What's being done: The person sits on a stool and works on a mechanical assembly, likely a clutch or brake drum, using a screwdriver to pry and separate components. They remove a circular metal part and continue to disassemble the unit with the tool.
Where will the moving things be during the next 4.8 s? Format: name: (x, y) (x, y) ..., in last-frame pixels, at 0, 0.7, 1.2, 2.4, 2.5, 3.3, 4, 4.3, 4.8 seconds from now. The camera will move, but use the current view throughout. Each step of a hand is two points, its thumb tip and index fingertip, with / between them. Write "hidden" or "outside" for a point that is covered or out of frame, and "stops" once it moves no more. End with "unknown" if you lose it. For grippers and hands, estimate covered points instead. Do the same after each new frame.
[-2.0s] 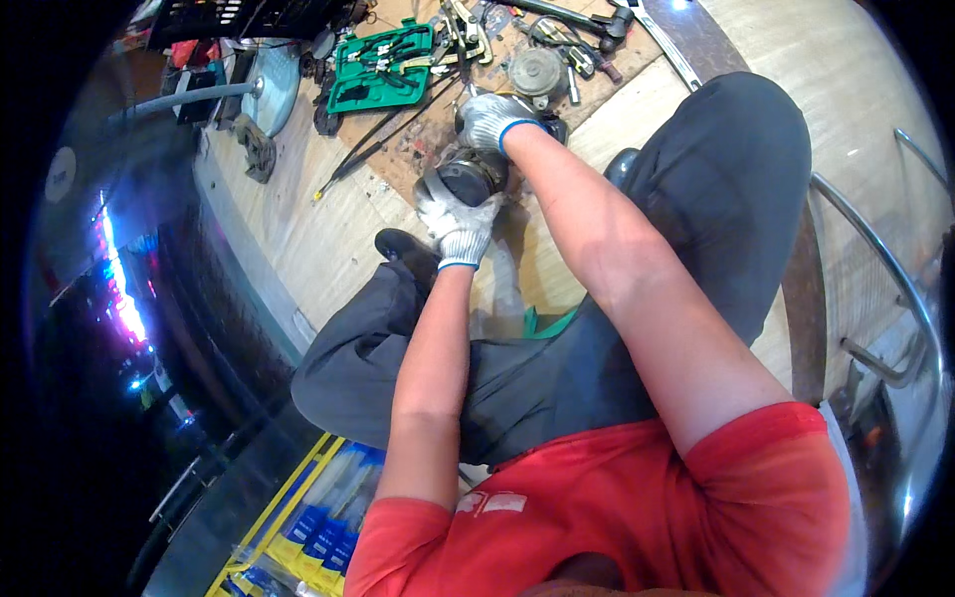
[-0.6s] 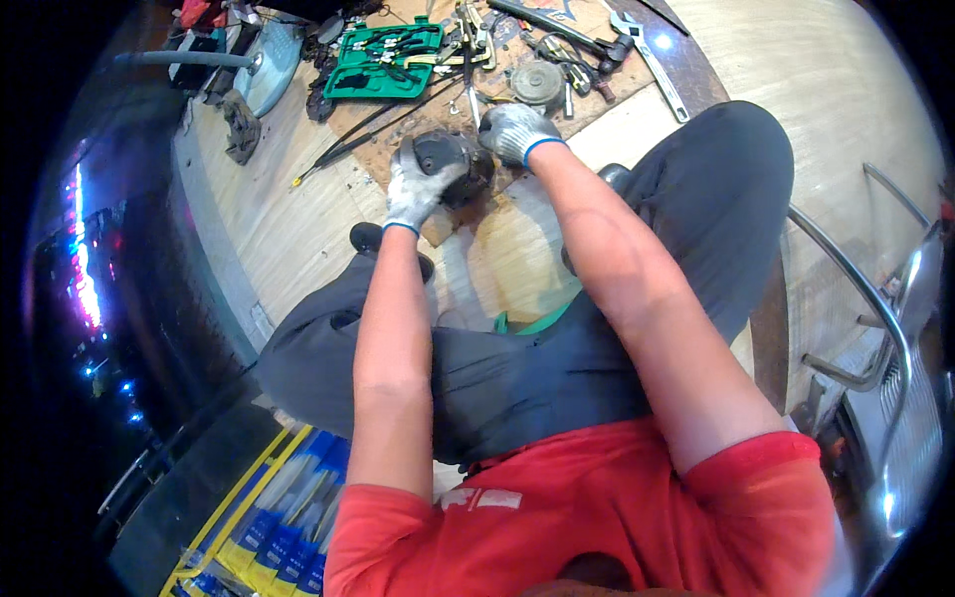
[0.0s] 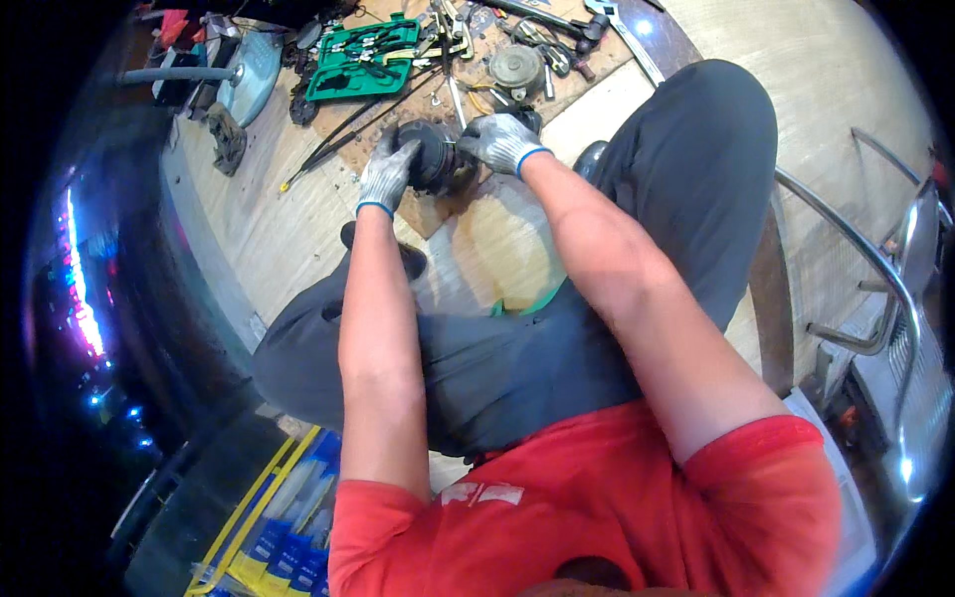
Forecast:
metal compressor body with pulley: (446, 163) (447, 155) (442, 160) (446, 168) (445, 168) (427, 154) (428, 151) (420, 160) (434, 167)
round dark clutch plate: (422, 154) (420, 141) (418, 161) (432, 154) (430, 154) (402, 152) (402, 140) (396, 151) (424, 156)
small thin metal prying tool: hidden hidden (456, 88) (457, 120) (456, 120) (436, 123) (449, 114) (438, 122) hidden
left hand: (416, 143)/(396, 130) (439, 179)/(409, 115) (451, 186)/(383, 151) (446, 185)/(399, 146) (444, 184)/(396, 148) (440, 165)/(376, 139) (415, 166)/(376, 139) (418, 165)/(380, 134) (429, 145)/(388, 139)
right hand: (456, 143)/(471, 140) (447, 146)/(461, 140) (455, 118)/(462, 115) (451, 132)/(459, 133) (449, 132)/(460, 134) (436, 123)/(451, 132) (435, 141)/(439, 141) (439, 143)/(441, 139) (458, 135)/(459, 135)

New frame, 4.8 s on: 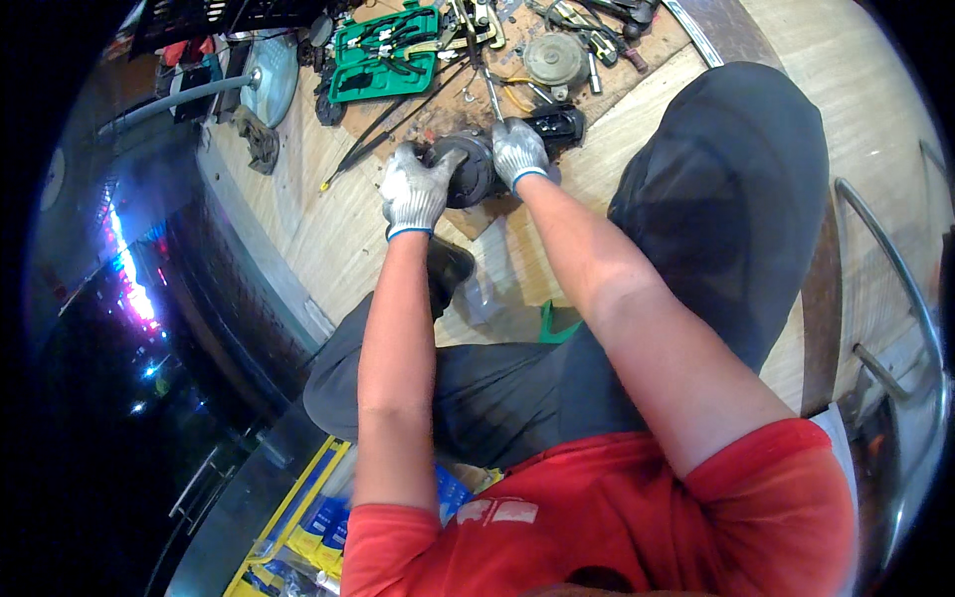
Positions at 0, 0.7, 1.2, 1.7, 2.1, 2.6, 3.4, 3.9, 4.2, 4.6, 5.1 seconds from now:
metal compressor body with pulley: (475, 173) (481, 180) (489, 174) (469, 161) (465, 172) (460, 186) stops
round dark clutch plate: (461, 166) (466, 163) (471, 159) (437, 167) (442, 154) (438, 164) (443, 158) stops
small thin metal prying tool: hidden hidden hidden (482, 114) (466, 164) (466, 178) (475, 162) stops
left hand: (465, 156)/(420, 148) (441, 166)/(427, 157) (493, 197)/(433, 139) (472, 193)/(407, 147) (477, 181)/(403, 140) (477, 184)/(403, 142) (480, 182)/(408, 146) (475, 177)/(406, 147) (471, 178)/(407, 149) (470, 176)/(408, 146) (465, 172)/(409, 148)
right hand: (499, 133)/(500, 130) (505, 133)/(506, 129) (511, 128)/(511, 126) (483, 128)/(496, 131) (477, 171)/(490, 164) (476, 174)/(488, 182) (484, 165)/(496, 161) (469, 167)/(491, 163) stops

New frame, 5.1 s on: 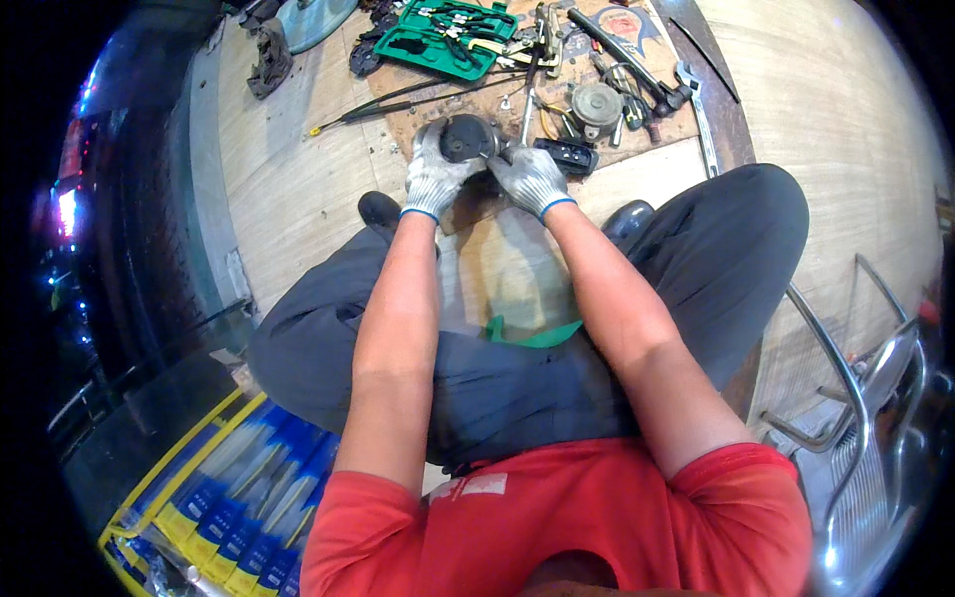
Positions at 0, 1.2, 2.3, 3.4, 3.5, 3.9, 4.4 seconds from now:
metal compressor body with pulley: (476, 172) (466, 167) (468, 166) (475, 157) (470, 160) (470, 162) (459, 162)
round dark clutch plate: (466, 140) (457, 147) (458, 135) (376, 145) (370, 157) (399, 139) (410, 145)
small thin metal prying tool: (488, 157) (484, 161) (490, 135) (513, 134) (504, 136) (500, 139) (490, 140)
left hand: (483, 163)/(438, 123) (421, 151)/(422, 119) (424, 122)/(431, 125) (362, 149)/(369, 154) (364, 151)/(363, 162) (410, 149)/(403, 150) (421, 180)/(416, 190)
right hand: (485, 161)/(499, 162) (485, 161)/(502, 169) (485, 151)/(490, 149) (497, 147)/(507, 132) (495, 149)/(507, 134) (493, 155)/(503, 140) (488, 148)/(499, 134)

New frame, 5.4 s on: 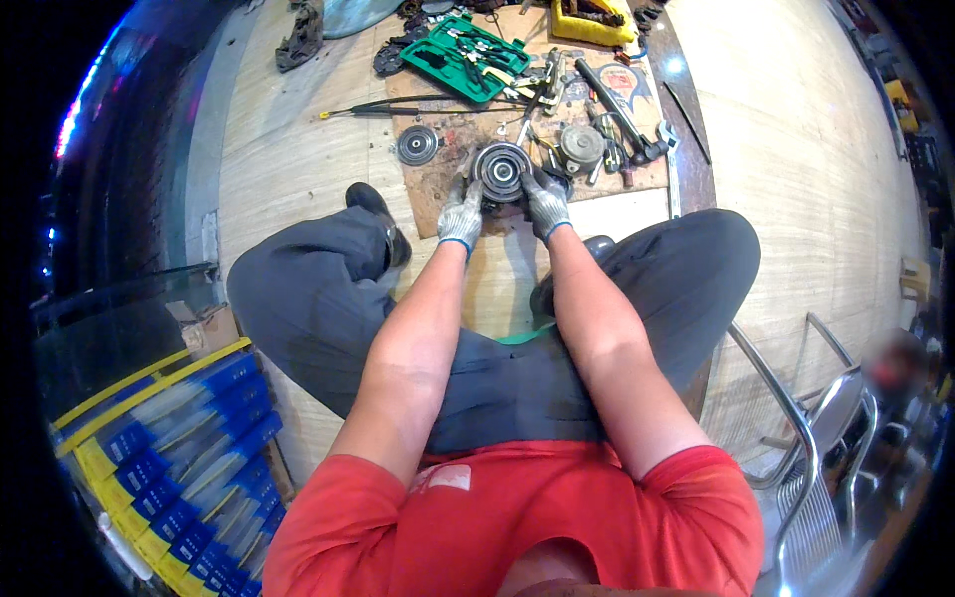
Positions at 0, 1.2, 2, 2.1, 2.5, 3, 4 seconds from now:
left hand: (480, 181)/(460, 176) (485, 180)/(463, 174) (487, 175)/(475, 167) (485, 176)/(473, 168) (489, 176)/(477, 168) (489, 171)/(468, 174) (306, 97)/(291, 56)
right hand: (525, 170)/(525, 166) (542, 172)/(538, 171) (574, 218)/(580, 211) (573, 219)/(579, 210) (584, 193)/(585, 195) (585, 151)/(586, 157) (499, 81)/(512, 64)

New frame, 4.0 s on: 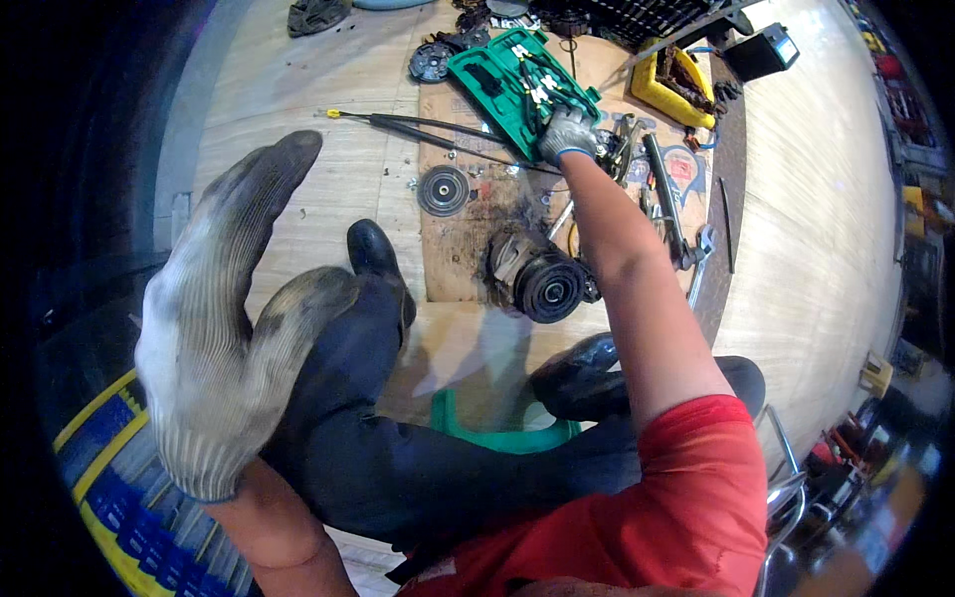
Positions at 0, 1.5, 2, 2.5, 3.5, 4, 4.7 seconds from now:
black-handled snap ring pliers: (555, 116) (589, 168) (606, 329) (561, 341) (568, 312) (567, 308) (567, 302)
left hand: (333, 283)/(291, 155) (367, 269)/(327, 148) (536, 253)/(511, 187) (569, 332)/(569, 345) (569, 306)/(567, 332) (562, 299)/(565, 329) (559, 299)/(566, 324)
right hand: (546, 128)/(565, 109) (603, 197)/(594, 170) (609, 369)/(605, 320) (571, 377)/(579, 348) (584, 338)/(581, 337) (582, 340)/(581, 334) (584, 330)/(585, 326)

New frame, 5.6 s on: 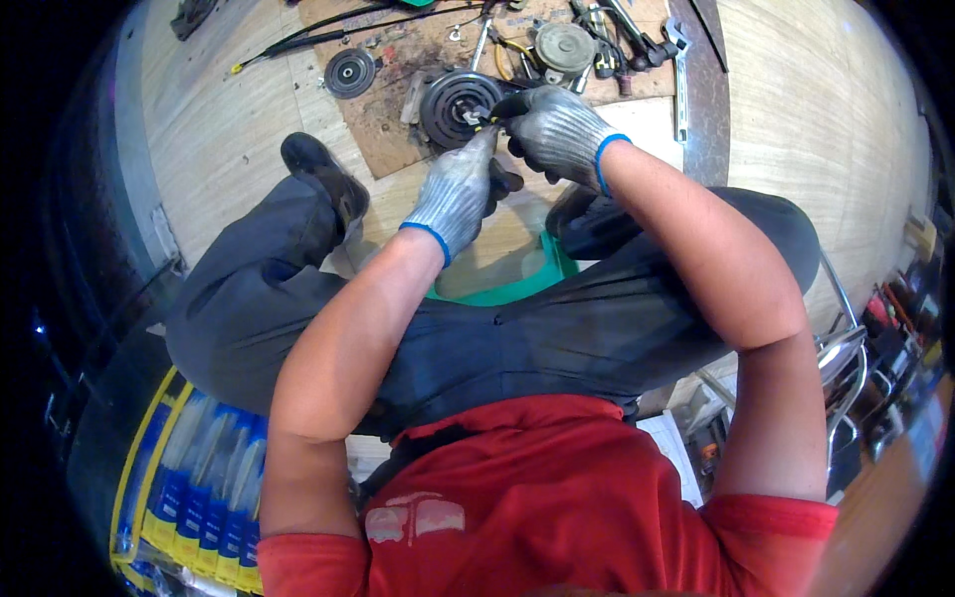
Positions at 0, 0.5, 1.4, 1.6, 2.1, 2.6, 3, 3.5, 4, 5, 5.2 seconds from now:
black-handled snap ring pliers: (486, 124) (485, 122) (484, 122) (485, 119) (485, 119) (502, 114) (498, 110) (494, 116) (485, 112) (505, 108) (510, 104)
left hand: (496, 131)/(505, 160) (488, 129)/(500, 156) (487, 126)/(500, 158) (485, 121)/(502, 147) (475, 121)/(503, 135) (487, 108)/(514, 117) (496, 101)/(523, 104) (474, 102)/(503, 97) (469, 108)/(526, 88) (497, 84)/(540, 73) (501, 82)/(545, 77)
right hand: (521, 159)/(521, 145) (527, 151)/(524, 144) (520, 144)/(507, 132) (525, 148)/(517, 139) (540, 144)/(533, 139) (524, 120)/(516, 110) (503, 124)/(528, 104) (494, 143)/(517, 88) (484, 127)/(514, 108) (512, 138)/(533, 108) (528, 147)/(541, 122)

